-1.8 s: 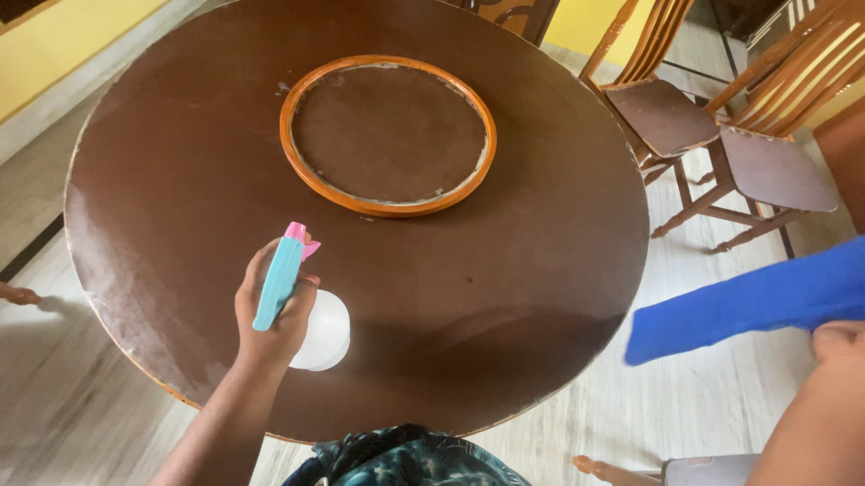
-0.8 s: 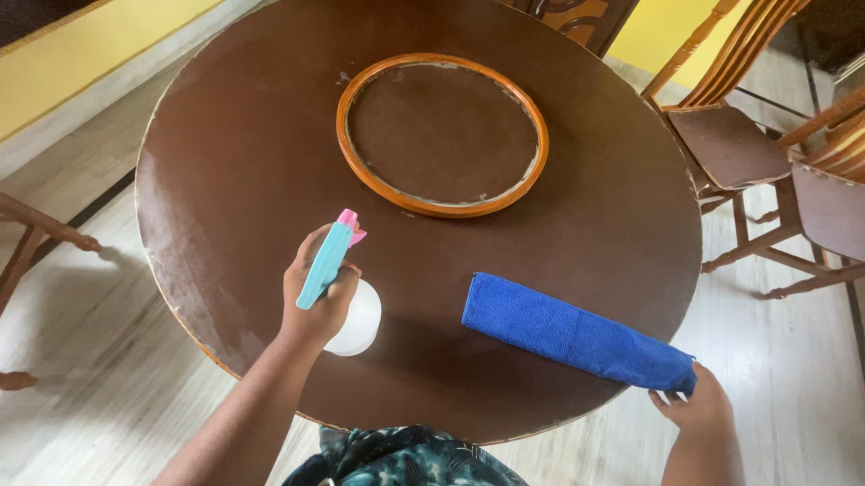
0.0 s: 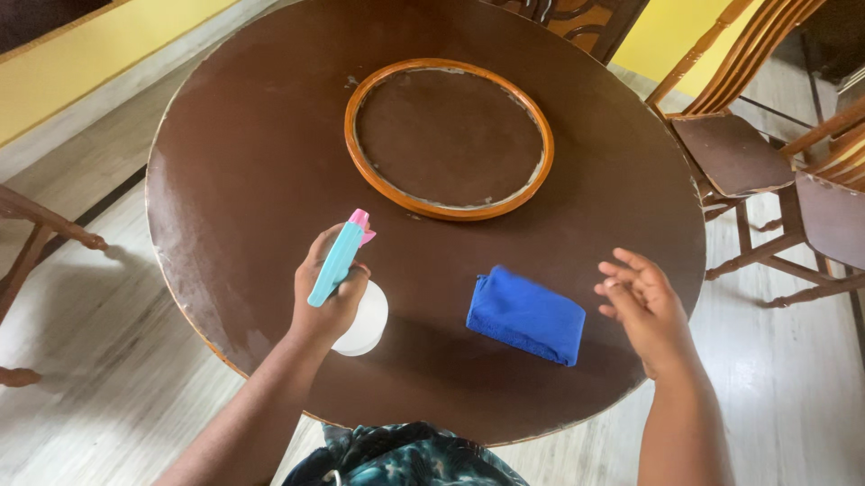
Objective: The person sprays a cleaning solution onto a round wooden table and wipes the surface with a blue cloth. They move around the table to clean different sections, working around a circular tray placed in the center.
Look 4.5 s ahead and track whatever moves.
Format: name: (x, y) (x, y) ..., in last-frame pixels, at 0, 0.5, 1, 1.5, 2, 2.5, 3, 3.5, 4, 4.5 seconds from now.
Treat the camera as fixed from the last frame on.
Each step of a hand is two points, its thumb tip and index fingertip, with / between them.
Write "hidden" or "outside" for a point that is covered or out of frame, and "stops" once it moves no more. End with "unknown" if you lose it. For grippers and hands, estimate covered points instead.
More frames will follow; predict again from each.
white spray bottle with teal and pink head: (349, 283) (347, 284) (345, 283) (344, 281) (344, 280) (344, 280) (341, 281) (276, 291) (231, 304) (232, 302)
blue cloth: (526, 316) (526, 316) (525, 316) (522, 317) (520, 329) (554, 351) (553, 342) (443, 319) (369, 363) (412, 337)
left hand: (355, 270)/(356, 226) (353, 269)/(355, 225) (352, 270)/(355, 226) (350, 266)/(353, 222) (349, 267)/(350, 221) (348, 266)/(347, 222) (347, 275)/(348, 227) (283, 283)/(284, 232) (239, 290)/(241, 237) (238, 295)/(242, 242)
right hand: (613, 285)/(617, 255) (554, 320)/(564, 298) (499, 317)/(492, 295) (568, 321)/(590, 311) (567, 359)/(573, 339) (591, 326)/(604, 320) (539, 305)/(575, 298) (416, 295)/(436, 266) (332, 363)/(351, 322) (386, 330)/(399, 297)

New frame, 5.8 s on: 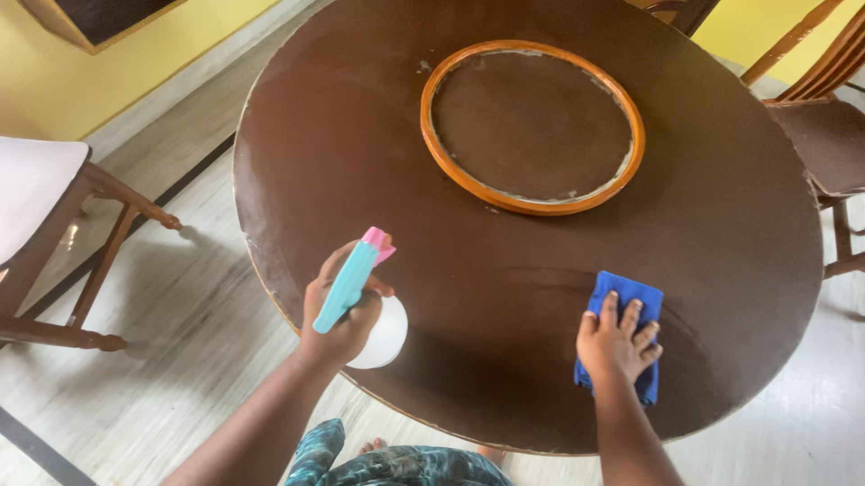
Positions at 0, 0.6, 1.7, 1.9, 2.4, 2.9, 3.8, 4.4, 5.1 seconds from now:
blue cloth: (620, 336) (484, 340) (657, 349) (681, 372) (684, 383) (570, 327) (499, 358) (631, 369) (623, 373)
left hand: (364, 298)/(376, 246) (365, 296)/(376, 245) (362, 291)/(379, 270) (364, 288)/(382, 282) (374, 290)/(389, 252) (372, 292)/(386, 250) (360, 295)/(377, 249) (351, 296)/(364, 241) (354, 295)/(370, 241)
right hand: (591, 311)/(614, 291) (448, 337)/(457, 303) (634, 323)/(657, 307) (659, 342)/(685, 331) (663, 339)/(688, 323) (536, 299)/(553, 271) (464, 335)/(472, 304) (611, 334)/(631, 315) (603, 335)/(626, 318)

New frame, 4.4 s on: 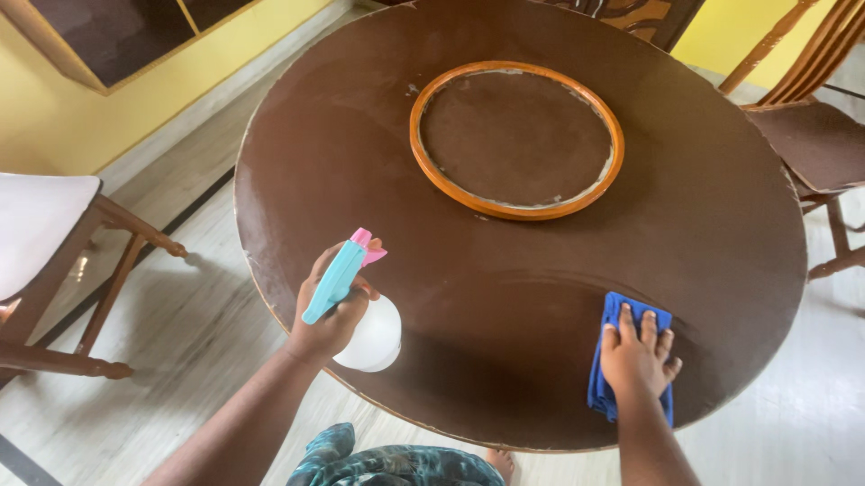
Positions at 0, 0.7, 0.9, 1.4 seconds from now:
white spray bottle with teal and pink head: (351, 301) (353, 299) (322, 303) (235, 318)
blue cloth: (631, 358) (624, 363) (570, 329) (417, 330)
left hand: (353, 298)/(363, 243) (356, 296)/(369, 242) (326, 301)/(338, 244) (244, 310)/(244, 254)
right hand: (610, 325)/(627, 305) (602, 327)/(623, 308) (543, 299)/(559, 275) (377, 323)/(375, 291)

